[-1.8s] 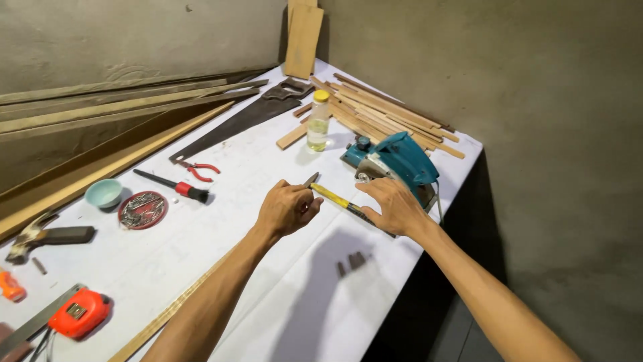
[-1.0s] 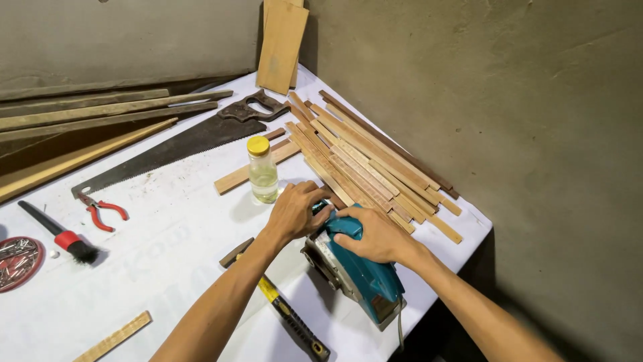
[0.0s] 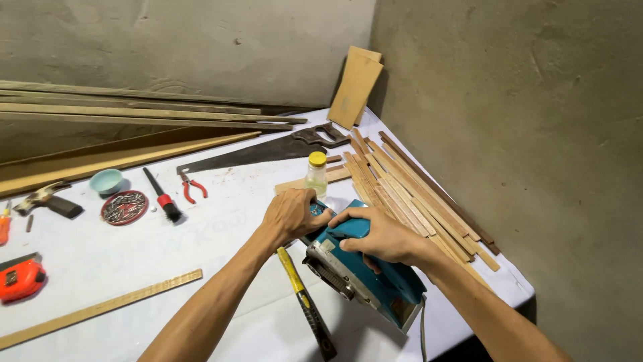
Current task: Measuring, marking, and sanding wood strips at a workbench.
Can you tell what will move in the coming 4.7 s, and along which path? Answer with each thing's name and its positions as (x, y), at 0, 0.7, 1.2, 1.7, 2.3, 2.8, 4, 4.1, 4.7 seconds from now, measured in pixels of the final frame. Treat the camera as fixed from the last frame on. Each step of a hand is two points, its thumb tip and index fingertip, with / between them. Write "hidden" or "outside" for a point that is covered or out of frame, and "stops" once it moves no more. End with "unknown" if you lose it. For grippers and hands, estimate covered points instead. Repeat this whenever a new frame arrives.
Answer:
teal electric planer: (362, 266) (200, 280) (169, 275) (167, 274) (156, 281) (88, 306) (178, 280) (194, 277) (177, 291)
left hand: (331, 212)/(309, 207) (138, 265)/(119, 276) (117, 276)/(103, 285) (118, 276)/(104, 279) (110, 280)/(104, 280) (31, 307)/(24, 309) (127, 278)/(122, 279) (148, 274)/(143, 275) (128, 289)/(123, 289)
right hand: (341, 248)/(330, 231) (158, 283)/(134, 265) (140, 283)/(113, 273) (182, 276)/(179, 267) (153, 282)/(161, 277) (70, 307)/(80, 300) (164, 281)/(174, 274) (184, 276)/(191, 272) (168, 292)/(174, 287)

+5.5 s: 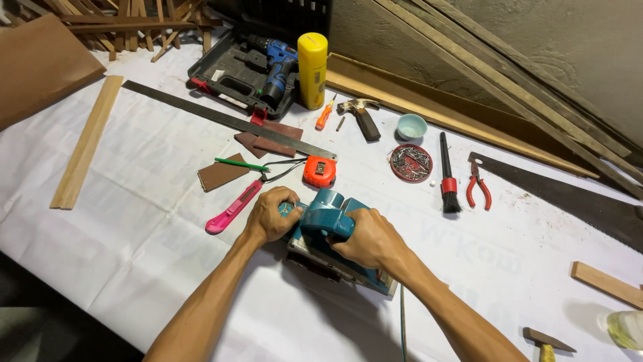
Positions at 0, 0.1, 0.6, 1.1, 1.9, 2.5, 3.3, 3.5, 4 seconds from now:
teal electric planer: (332, 241) (328, 236) (357, 253) (470, 320) (452, 306) (388, 265) (307, 219) (309, 222) (370, 256)
left hand: (300, 211)/(292, 206) (295, 207)/(286, 203) (320, 223)/(312, 220) (426, 271)/(415, 264) (409, 260)/(400, 255) (351, 228)/(343, 225) (274, 192)/(267, 191) (277, 192)/(271, 192) (329, 222)/(324, 221)
right hand: (338, 246)/(344, 240) (334, 242)/(338, 232) (360, 264)/(370, 258) (485, 339)/(495, 342) (467, 324)/(474, 324) (398, 278)/(404, 273) (287, 224)/(297, 206) (288, 223)/(300, 208) (357, 263)/(366, 251)

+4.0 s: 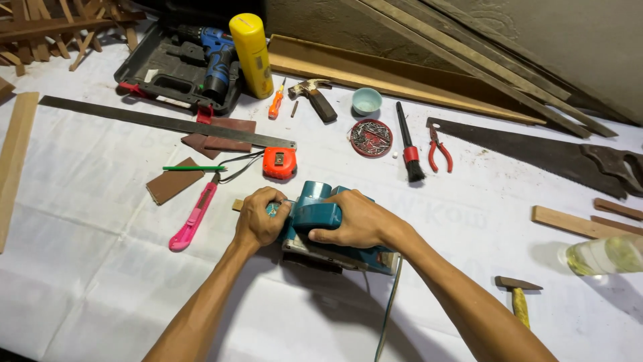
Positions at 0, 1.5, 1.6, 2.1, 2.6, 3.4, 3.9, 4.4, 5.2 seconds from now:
teal electric planer: (330, 230) (341, 232) (326, 228) (277, 207) (296, 216) (458, 260) (446, 255) (414, 246) (342, 228)
left hand: (286, 204)/(281, 205) (299, 203)/(293, 203) (286, 196)/(281, 198) (237, 181)/(235, 182) (254, 187)/(250, 187) (406, 223)/(393, 225) (397, 221)/(385, 223) (367, 213)/(357, 217) (301, 194)/(295, 196)
right hand: (314, 239)/(324, 226) (325, 244)/(306, 200) (307, 236)/(294, 198) (252, 212)/(237, 182) (277, 222)/(261, 192) (455, 269)/(431, 235) (443, 267)/(418, 232) (409, 257)/(387, 224) (325, 230)/(306, 193)

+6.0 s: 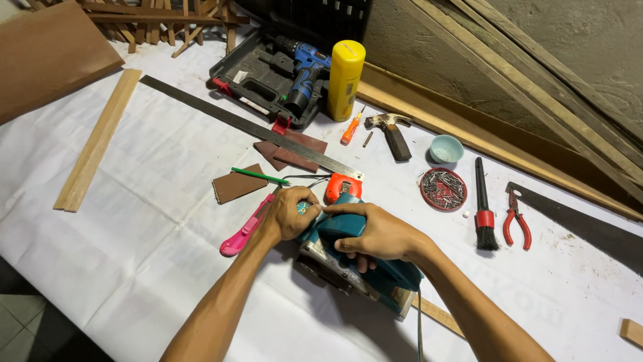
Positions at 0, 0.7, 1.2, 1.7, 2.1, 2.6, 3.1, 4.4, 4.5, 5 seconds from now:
teal electric planer: (354, 255) (375, 262) (475, 336) outside outside (458, 321) (421, 294) (387, 272) (420, 284) (549, 312)
left hand: (318, 209)/(313, 208) (330, 218)/(325, 217) (403, 270)/(390, 269) (466, 304)/(448, 302) (450, 293)/(433, 291) (398, 258)/(386, 258) (373, 241)/(361, 240) (343, 218)/(336, 217) (371, 224)/(362, 223) (487, 256)/(468, 253)
right hand: (336, 247)/(323, 211) (352, 261)/(338, 227) (450, 334)/(421, 287) outside/(490, 326) outside/(469, 313) (441, 316)/(412, 271) (408, 292)/(381, 247) (368, 265)/(355, 226) (394, 269)/(385, 234) (527, 301)/(508, 266)

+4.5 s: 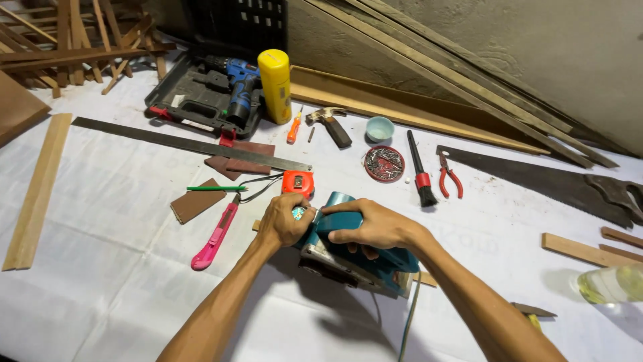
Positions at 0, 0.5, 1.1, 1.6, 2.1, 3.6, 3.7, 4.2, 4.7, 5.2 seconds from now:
teal electric planer: (355, 247) (463, 244) (470, 245) (460, 250) (460, 250) (460, 250) (460, 250) (471, 242) (467, 240) (465, 246)
thin light wood strip: (427, 279) (427, 279) (427, 279) (427, 279) (332, 260) (344, 258) stops
left hand: (312, 210)/(305, 211) (416, 213)/(402, 215) (422, 214)/(409, 216) (363, 236)/(355, 212) (311, 238)/(313, 225) (389, 243)/(399, 214) (406, 235)/(416, 206) (419, 225)/(414, 201) (414, 220)/(405, 206) (407, 221)/(395, 205)
right hand: (332, 241)/(323, 214) (448, 241)/(433, 217) (459, 232)/(449, 219) (416, 227)/(418, 205) (359, 252)/(361, 239) (462, 244)/(465, 226) (479, 237)/(482, 212) (460, 236)/(459, 219) (455, 235)/(462, 235) (453, 239)/(462, 239)

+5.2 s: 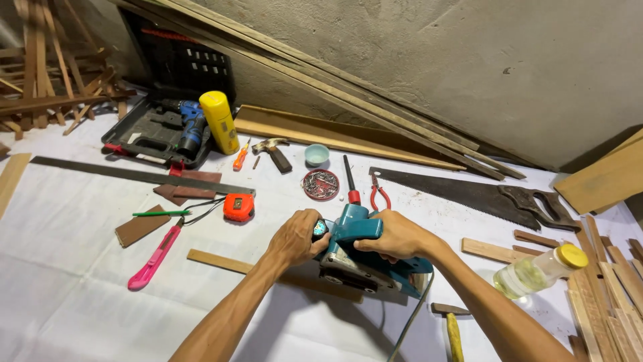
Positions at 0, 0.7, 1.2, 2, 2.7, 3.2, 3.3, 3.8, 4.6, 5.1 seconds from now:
teal electric planer: (370, 253) (341, 286) (292, 276) (203, 259) (301, 283) (358, 303) (358, 305) (308, 292) (208, 265) (196, 261)
left hand: (328, 237)/(317, 223) (302, 270)/(291, 262) (258, 259)/(248, 251) (179, 247)/(171, 236) (267, 267)/(256, 260) (322, 275)/(305, 272) (321, 276)/(304, 273) (277, 268)/(262, 267) (184, 242)/(176, 238) (170, 240)/(164, 237)
right hand: (358, 248)/(369, 248) (331, 284)/(344, 282) (281, 272)/(299, 254) (187, 257)/(208, 251) (288, 281)/(306, 280) (348, 305)/(351, 281) (350, 304)/(340, 267) (296, 295)/(281, 261) (185, 262)/(187, 238) (166, 257)/(171, 234)

